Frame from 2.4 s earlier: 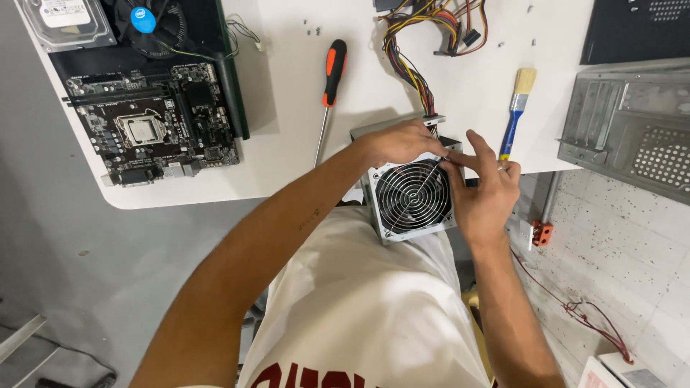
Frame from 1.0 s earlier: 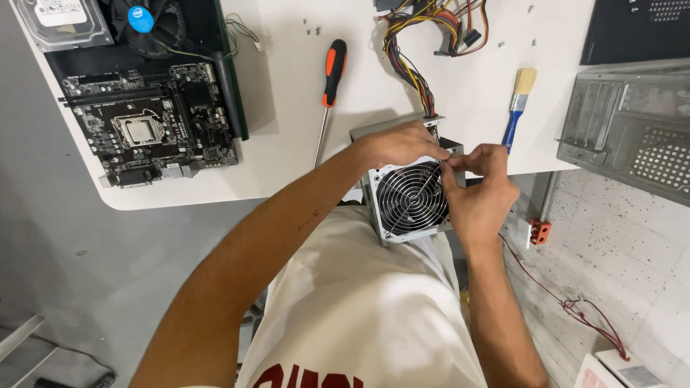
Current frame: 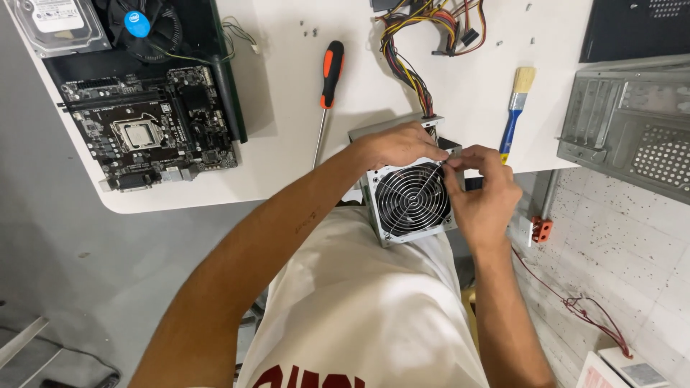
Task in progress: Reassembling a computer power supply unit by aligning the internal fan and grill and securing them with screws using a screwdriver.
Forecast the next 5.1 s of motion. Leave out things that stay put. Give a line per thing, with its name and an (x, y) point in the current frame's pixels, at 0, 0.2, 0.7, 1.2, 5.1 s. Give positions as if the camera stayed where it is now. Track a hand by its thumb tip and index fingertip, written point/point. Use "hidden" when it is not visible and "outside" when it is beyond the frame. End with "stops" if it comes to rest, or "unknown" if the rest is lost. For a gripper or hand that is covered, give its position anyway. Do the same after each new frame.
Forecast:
orange and black screwdriver: (327, 99) (327, 99) (327, 99) (327, 99) (569, 222)
left hand: (446, 156)/(438, 160) (445, 151)/(438, 155) (447, 153)/(441, 159) (447, 156)/(426, 167) (436, 167)/(424, 158)
right hand: (445, 165)/(462, 157) (446, 165)/(456, 155) (445, 161)/(457, 161) (490, 152)/(503, 149) (616, 268)/(638, 221)

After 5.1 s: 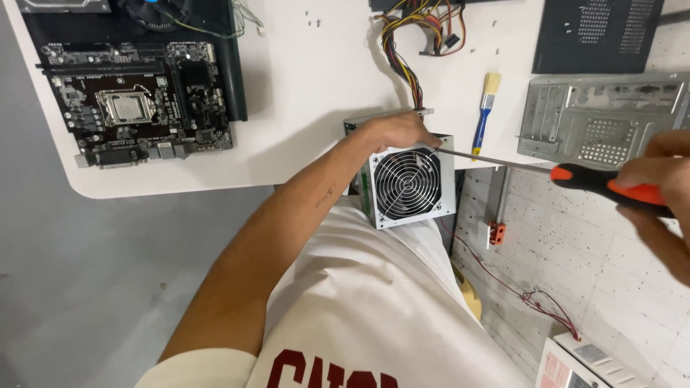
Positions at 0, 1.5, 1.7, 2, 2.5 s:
orange and black screwdriver: (567, 175) hidden (540, 171) (532, 168) hidden

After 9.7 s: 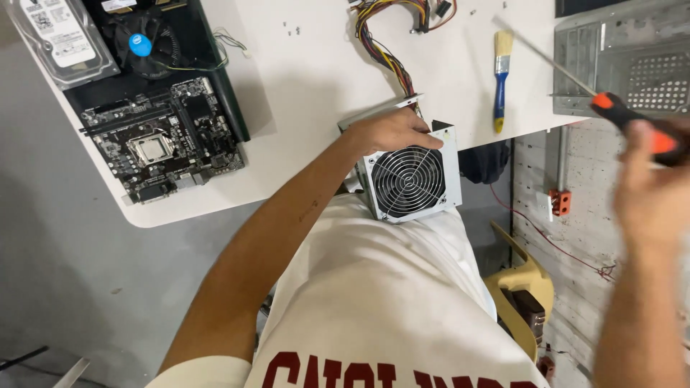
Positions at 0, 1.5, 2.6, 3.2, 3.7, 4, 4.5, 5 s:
grey power supply unit with fan and wire grill: (408, 175) (410, 173) (406, 167) (410, 163) (405, 161) (406, 160) (409, 159) (401, 161)
orange and black screwdriver: (599, 101) (459, 100) stops
left hand: (435, 146)/(429, 143) (443, 139)/(432, 131) (423, 195)/(416, 195) (394, 203)/(384, 210) (385, 199)/(382, 199) (386, 201)/(382, 199) (388, 206)/(384, 203) (382, 206)/(375, 205)
right hand: (643, 127)/(663, 128) (436, 200)/(431, 192) (434, 195)/(427, 195) (437, 192)/(427, 190) (430, 189)/(422, 190) (427, 191)/(421, 197) (430, 215)/(416, 211) (482, 14)/(472, 0)

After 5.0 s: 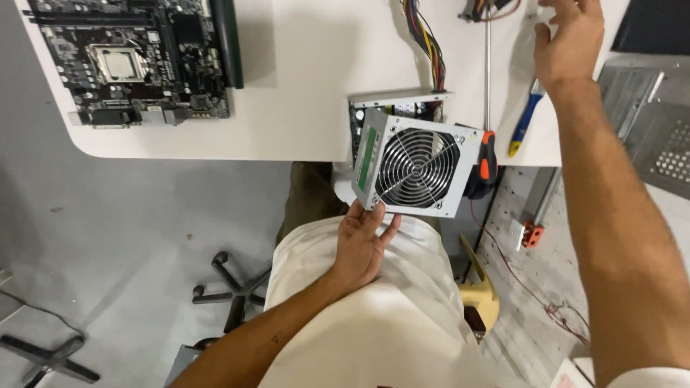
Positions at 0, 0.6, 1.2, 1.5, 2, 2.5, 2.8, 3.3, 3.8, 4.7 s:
grey power supply unit with fan and wire grill: (414, 164) (414, 159) (412, 153) (406, 152) (402, 156) (407, 152) (407, 151) (408, 149) (415, 149) (392, 158)
orange and black screwdriver: (487, 116) (487, 116) (487, 116) (487, 116) (487, 116) (487, 116) (487, 116) (487, 116) (487, 116) (532, 196)
small metal screw: (460, 139) (464, 137) (459, 140) (452, 140) (447, 141) (457, 138) (454, 136) (458, 133) (461, 128) (436, 136)
left hand: (380, 207)/(371, 204) (381, 203)/(372, 205) (386, 210)/(376, 209) (386, 210)/(374, 209) (385, 207)/(375, 203) (389, 208)/(381, 191) (388, 208)/(380, 191) (390, 208)/(383, 195) (391, 212)/(383, 202) (372, 204)/(362, 206)
right hand: (545, 24)/(542, 4) (487, 118)/(484, 108) (376, 208)/(378, 210) (367, 206)/(368, 198) (374, 208)/(374, 205) (373, 204)/(372, 201) (378, 205)/(375, 203) (371, 203)/(371, 200) (365, 207)/(374, 201) (517, 227)/(531, 208)

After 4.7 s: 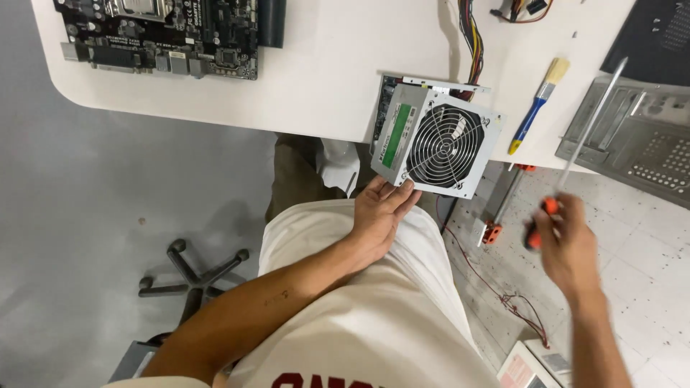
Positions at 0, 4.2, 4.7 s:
grey power supply unit with fan and wire grill: (437, 140) (422, 137) (422, 132)
orange and black screwdriver: (561, 185) (512, 216) (500, 243)
small metal screw: (486, 122) (470, 123) (473, 116)
left hand: (410, 186)/(399, 187) (399, 177)/(391, 169) (398, 181)/(390, 168)
right hand: (540, 214)/(549, 199) (570, 210)/(605, 241) (524, 308)/(565, 221)

